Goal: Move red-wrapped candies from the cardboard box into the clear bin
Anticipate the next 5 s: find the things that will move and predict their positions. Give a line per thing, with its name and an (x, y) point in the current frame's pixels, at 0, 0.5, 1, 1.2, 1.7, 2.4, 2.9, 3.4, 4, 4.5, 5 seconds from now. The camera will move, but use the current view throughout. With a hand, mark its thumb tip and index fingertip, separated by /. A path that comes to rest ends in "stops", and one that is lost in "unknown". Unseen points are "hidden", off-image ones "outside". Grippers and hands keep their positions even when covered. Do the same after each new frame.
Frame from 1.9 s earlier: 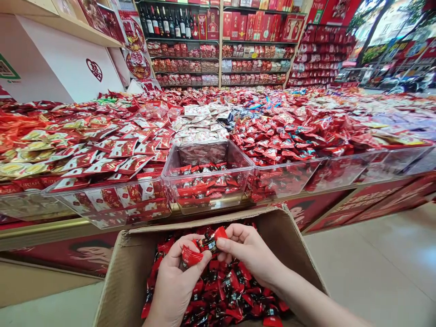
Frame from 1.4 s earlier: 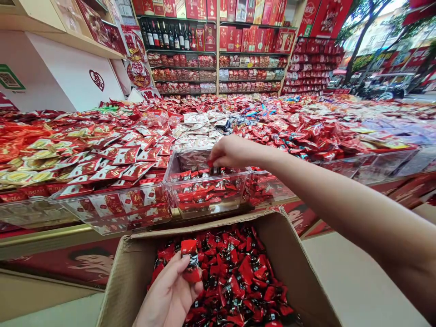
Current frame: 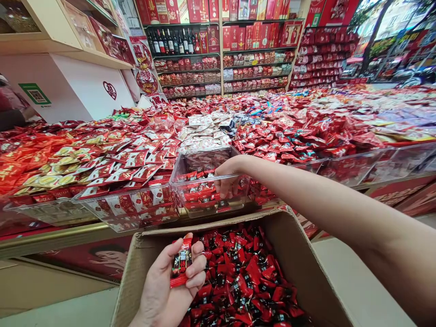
red and black wrapped candy: (182, 261) (189, 268) (188, 249) (189, 246) (193, 243) (196, 157) hidden hidden hidden hidden hidden
left hand: (186, 240)/(192, 239) (196, 250)/(198, 239) (186, 239)/(191, 226) (187, 237)/(193, 225) (189, 239)/(194, 228) (204, 145)/(203, 143) (221, 168)/(218, 172) unknown
right hand: (210, 187)/(212, 185) (214, 199)/(218, 194) (213, 198)/(221, 196) (212, 197)/(220, 197) (209, 194)/(219, 198) (211, 197)/(218, 197) (206, 188)/(217, 196) (213, 187)/(216, 192) (214, 189)/(220, 190) (214, 189)/(221, 189) (210, 158)/(214, 161)

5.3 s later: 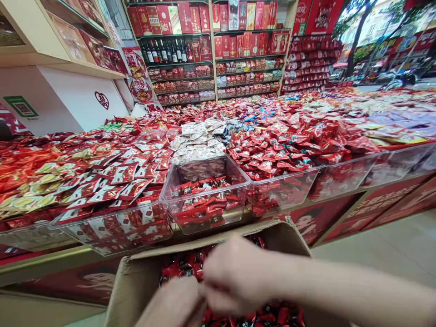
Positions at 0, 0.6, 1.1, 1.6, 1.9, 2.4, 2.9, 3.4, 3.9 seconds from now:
red and black wrapped candy: hidden (208, 279) (219, 281) (212, 287) (214, 275) (213, 276) (230, 170) hidden hidden
left hand: (196, 303)/(211, 294) (208, 302)/(209, 277) (209, 276)/(213, 265) (206, 276)/(204, 255) (211, 279)/(199, 249) (212, 275)/(210, 269) (212, 288)/(216, 285) outside/(218, 324) outside
right hand: (207, 275)/(216, 270) (214, 301)/(218, 294) (225, 259)/(228, 281) (226, 306)/(211, 280) (222, 279)/(225, 277) (224, 286)/(219, 268) (230, 182)/(229, 175) (217, 199)/(226, 196) (217, 207)/(221, 206)

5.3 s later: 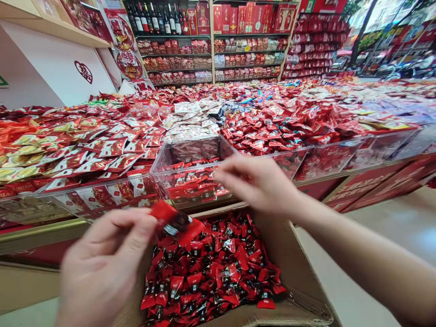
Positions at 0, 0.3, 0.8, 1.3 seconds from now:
red and black wrapped candy: hidden (147, 161) (155, 177) (163, 177)
right hand: (215, 180)/(211, 183) (209, 171)/(208, 173) (202, 188)/(208, 189) (207, 186)/(213, 185)

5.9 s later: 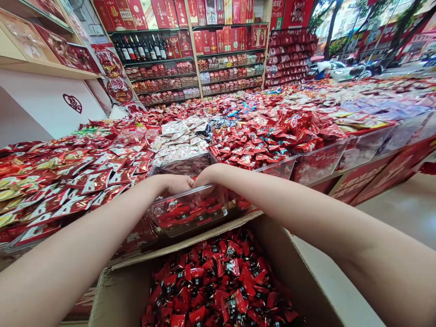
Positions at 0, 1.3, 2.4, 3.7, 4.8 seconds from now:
red and black wrapped candy: hidden hidden (177, 257) (208, 162) hidden
left hand: (204, 199)/(200, 205) (185, 321)/(193, 309) (174, 254)/(173, 243) (189, 177)/(189, 182) unknown

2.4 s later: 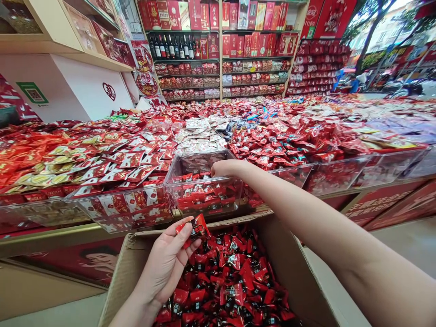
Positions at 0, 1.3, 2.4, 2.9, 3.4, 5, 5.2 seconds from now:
red and black wrapped candy: (194, 230) (233, 152) hidden hidden hidden hidden hidden
left hand: (192, 226)/(191, 218) (212, 164)/(210, 170) unknown

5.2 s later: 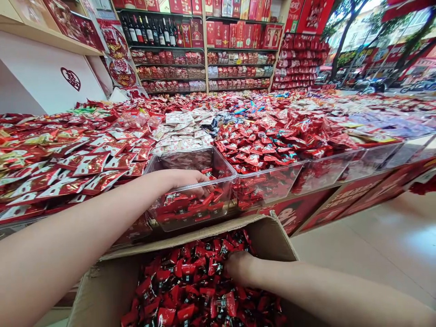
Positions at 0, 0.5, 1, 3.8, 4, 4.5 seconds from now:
left hand: (203, 197)/(212, 195) (205, 190)/(206, 188) (228, 251)/(223, 219) (208, 191)/(205, 193) (207, 192)/(202, 195) (205, 186)/(200, 187)
right hand: (239, 280)/(235, 280) (231, 267)/(234, 263) (234, 240)/(242, 252) unknown

